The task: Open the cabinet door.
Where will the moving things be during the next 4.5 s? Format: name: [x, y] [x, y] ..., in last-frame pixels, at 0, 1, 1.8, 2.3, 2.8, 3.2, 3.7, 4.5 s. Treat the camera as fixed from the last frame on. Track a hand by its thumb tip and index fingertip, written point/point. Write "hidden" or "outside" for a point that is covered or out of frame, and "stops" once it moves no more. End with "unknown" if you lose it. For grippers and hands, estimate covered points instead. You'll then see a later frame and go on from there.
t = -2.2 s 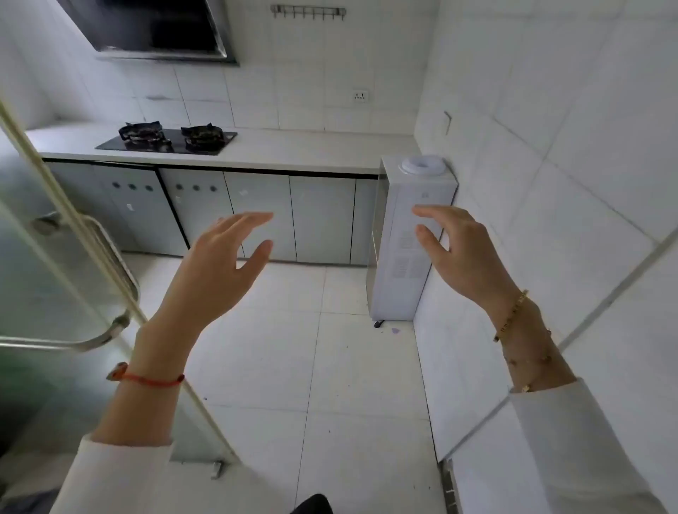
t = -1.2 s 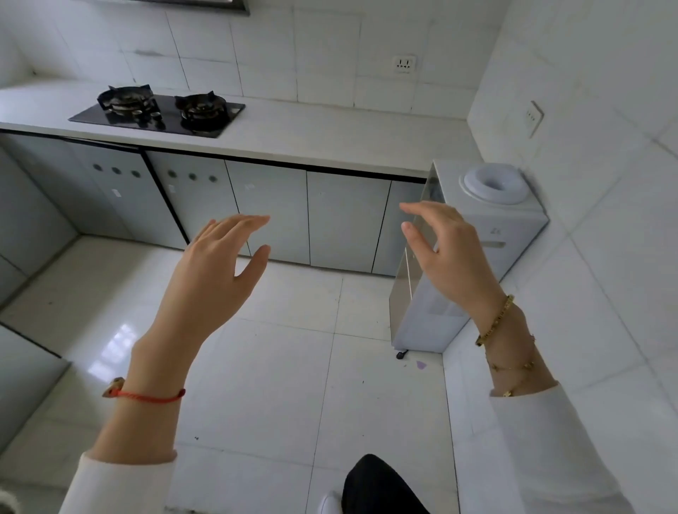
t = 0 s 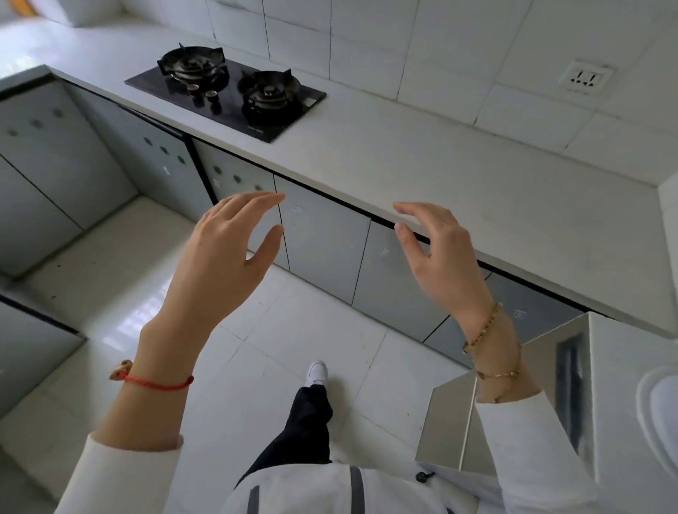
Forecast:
grey cabinet door with black trim: [321, 242] [321, 242] [321, 242] [321, 242] [325, 244] [323, 244] [314, 253] [286, 260]
left hand: [279, 230]/[281, 197] [308, 175]/[310, 164] [318, 270]/[320, 260] [337, 260]/[338, 248] [354, 218]/[357, 211] [356, 217]/[360, 214] [332, 239]/[335, 233] [294, 278]/[283, 265]
right hand: [401, 224]/[396, 207] [381, 174]/[380, 166] [361, 260]/[362, 252] [367, 254]/[369, 243] [372, 233]/[376, 221] [371, 234]/[375, 221] [349, 244]/[346, 235] [296, 263]/[288, 253]

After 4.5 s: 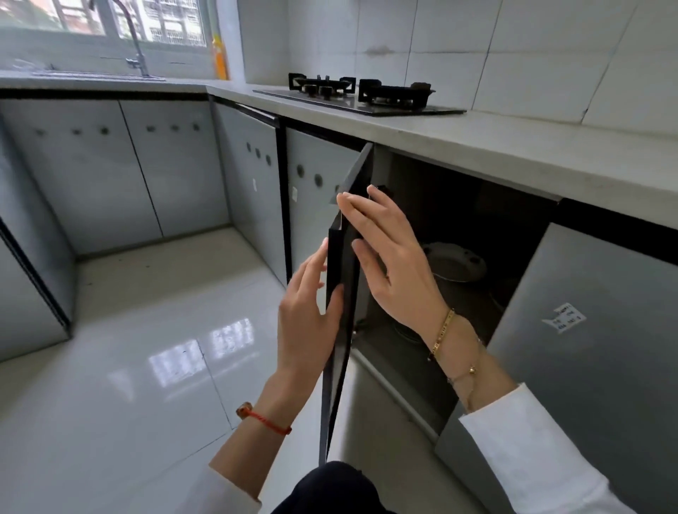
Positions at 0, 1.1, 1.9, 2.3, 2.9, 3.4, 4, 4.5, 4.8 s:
grey cabinet door with black trim: [344, 291] [290, 268] [290, 261] stops
grey cabinet door with black trim: [577, 387] [577, 387] [577, 387] [577, 387] [577, 387] [541, 389] [502, 391] [502, 447] outside
left hand: [342, 285]/[329, 238] [209, 237]/[191, 190] [272, 253]/[258, 207] [376, 259]/[372, 213] [502, 277]/[505, 235] [544, 276]/[536, 238] [504, 292]/[529, 278] [514, 376]/[547, 364] [568, 492]/[618, 480]
right hand: [358, 235]/[348, 196] [195, 189]/[194, 150] [283, 215]/[292, 180] [407, 233]/[422, 199] [548, 250]/[588, 217] [545, 245]/[582, 204] [526, 261]/[563, 226] [569, 317]/[593, 301] [668, 440]/outside

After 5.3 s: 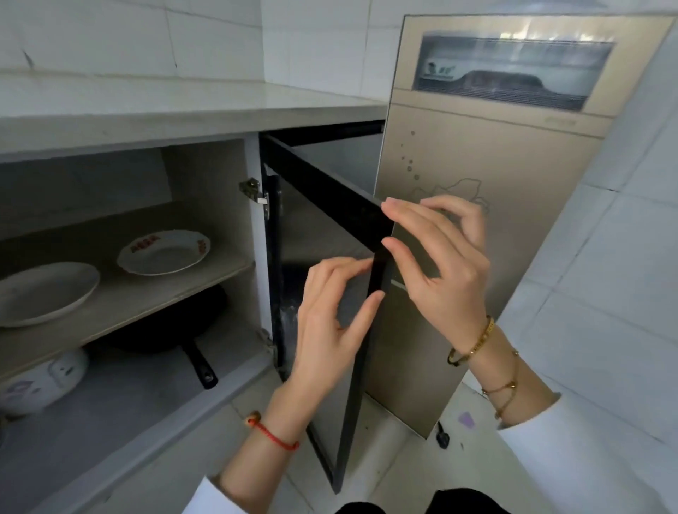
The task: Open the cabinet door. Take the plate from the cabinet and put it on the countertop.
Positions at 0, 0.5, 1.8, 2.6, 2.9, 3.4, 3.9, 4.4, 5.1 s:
grey cabinet door with black trim: [318, 307] [346, 283] [345, 314] stops
left hand: [380, 293]/[372, 263] [441, 267]/[433, 228] [342, 275]/[328, 230] outside outside outside outside outside outside
right hand: [391, 230]/[392, 201] [467, 198]/[461, 181] [365, 225]/[362, 198] [82, 319]/[79, 297] outside outside outside outside outside

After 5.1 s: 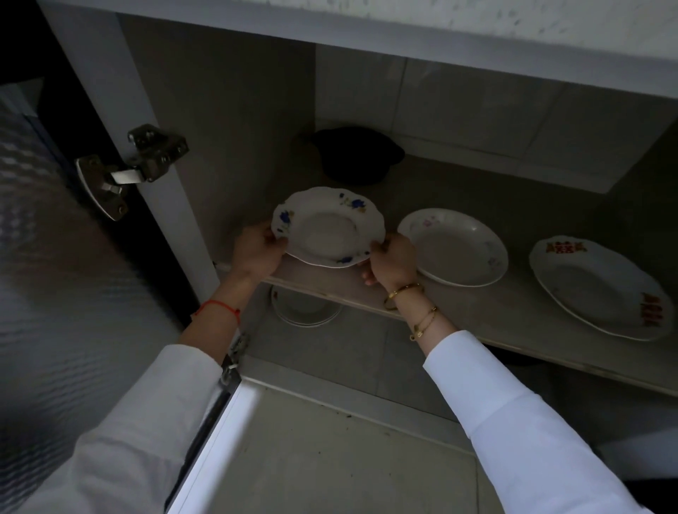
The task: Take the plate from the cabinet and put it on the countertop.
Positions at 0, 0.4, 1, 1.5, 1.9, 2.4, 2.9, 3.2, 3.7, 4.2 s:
scalloped white plate with blue flowers: [328, 227] [329, 253] [345, 341] [366, 392] outside hidden hidden hidden hidden outside
left hand: [287, 241]/[285, 235] [276, 268]/[280, 242] [272, 364]/[271, 326] [278, 437]/[274, 379] unknown
right hand: [376, 243]/[369, 250] [386, 271]/[383, 284] [420, 371]/[422, 358] [459, 435]/[459, 417] outside unknown

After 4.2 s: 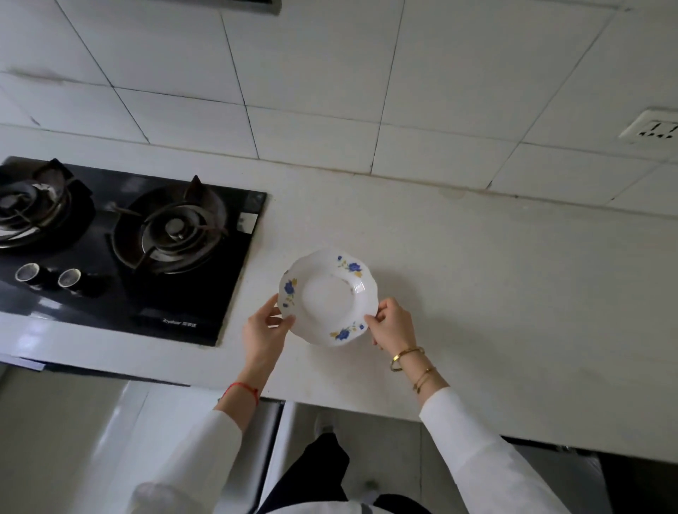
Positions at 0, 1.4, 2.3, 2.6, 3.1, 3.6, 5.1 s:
scalloped white plate with blue flowers: [327, 298] [314, 302] stops
left hand: [292, 319]/[284, 294] [279, 316]/[267, 299] [354, 512]/[360, 490] outside/[362, 512] [348, 445]/[349, 434] [354, 385]/[357, 375] [367, 353]/[365, 348]
right hand: [366, 318]/[376, 316] [373, 325]/[383, 315] outside/[504, 486] outside [434, 450]/[439, 434] [415, 391]/[421, 380] [415, 366]/[410, 365]

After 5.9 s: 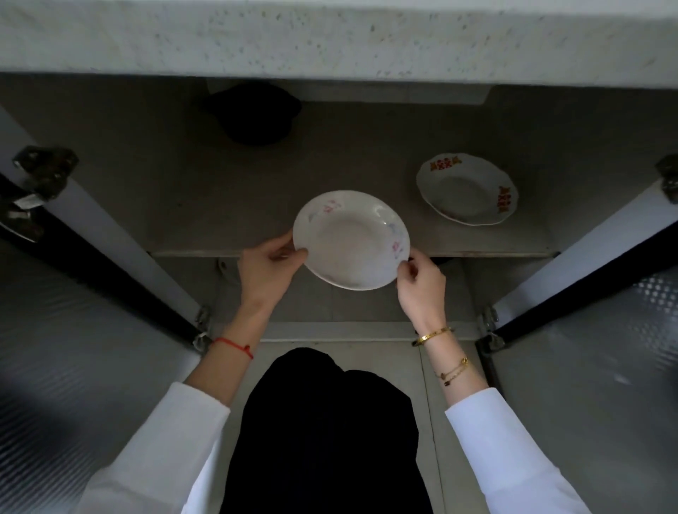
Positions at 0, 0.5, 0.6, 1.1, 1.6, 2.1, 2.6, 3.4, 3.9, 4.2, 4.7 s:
round white plate with pink flowers: [351, 240] [378, 285] [402, 294] hidden hidden hidden outside outside outside outside outside
left hand: [304, 252]/[298, 228] [290, 323]/[281, 286] [279, 350]/[275, 298] unknown
right hand: [405, 264]/[393, 253] [478, 340]/[465, 329] [524, 365]/[508, 352] unknown

